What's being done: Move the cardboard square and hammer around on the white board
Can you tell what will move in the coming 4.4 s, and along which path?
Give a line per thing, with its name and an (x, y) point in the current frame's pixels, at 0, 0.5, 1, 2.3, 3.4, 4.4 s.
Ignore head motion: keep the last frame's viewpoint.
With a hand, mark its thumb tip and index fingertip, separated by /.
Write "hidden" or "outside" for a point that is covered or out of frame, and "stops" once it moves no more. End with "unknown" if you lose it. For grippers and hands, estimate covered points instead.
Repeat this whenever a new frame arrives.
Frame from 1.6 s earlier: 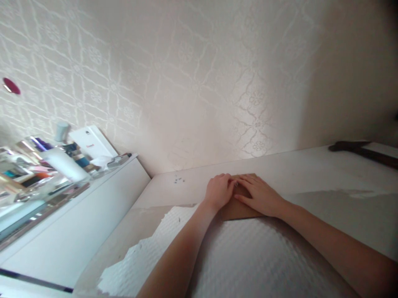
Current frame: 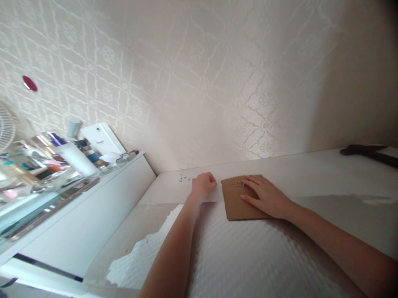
brown cardboard square: (246, 197) (246, 198) (246, 197) (245, 202) (243, 201) (239, 208)
left hand: (213, 182)/(214, 181) (190, 176)/(191, 177) (189, 176)/(190, 174) (238, 186)/(243, 187) (182, 179)/(183, 177) (262, 191)/(246, 185)
right hand: (242, 195)/(240, 183) (242, 196)/(240, 183) (242, 196)/(242, 181) (241, 199)/(238, 181) (241, 198)/(238, 181) (263, 173)/(258, 164)

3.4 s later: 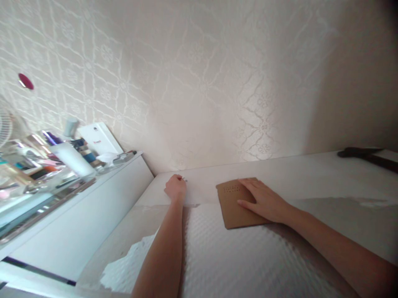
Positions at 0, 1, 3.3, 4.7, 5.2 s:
brown cardboard square: (241, 203) (234, 206) (151, 196) (147, 197) (147, 197)
hammer with dark handle: (369, 156) (369, 156) (370, 166) hidden (168, 187)
left hand: (180, 181)/(181, 178) (260, 193)/(244, 186) (167, 203)/(163, 195) unknown
right hand: (239, 200)/(237, 182) (261, 175)/(256, 165) outside/(392, 162) (280, 209)/(279, 197) (280, 212)/(280, 199)

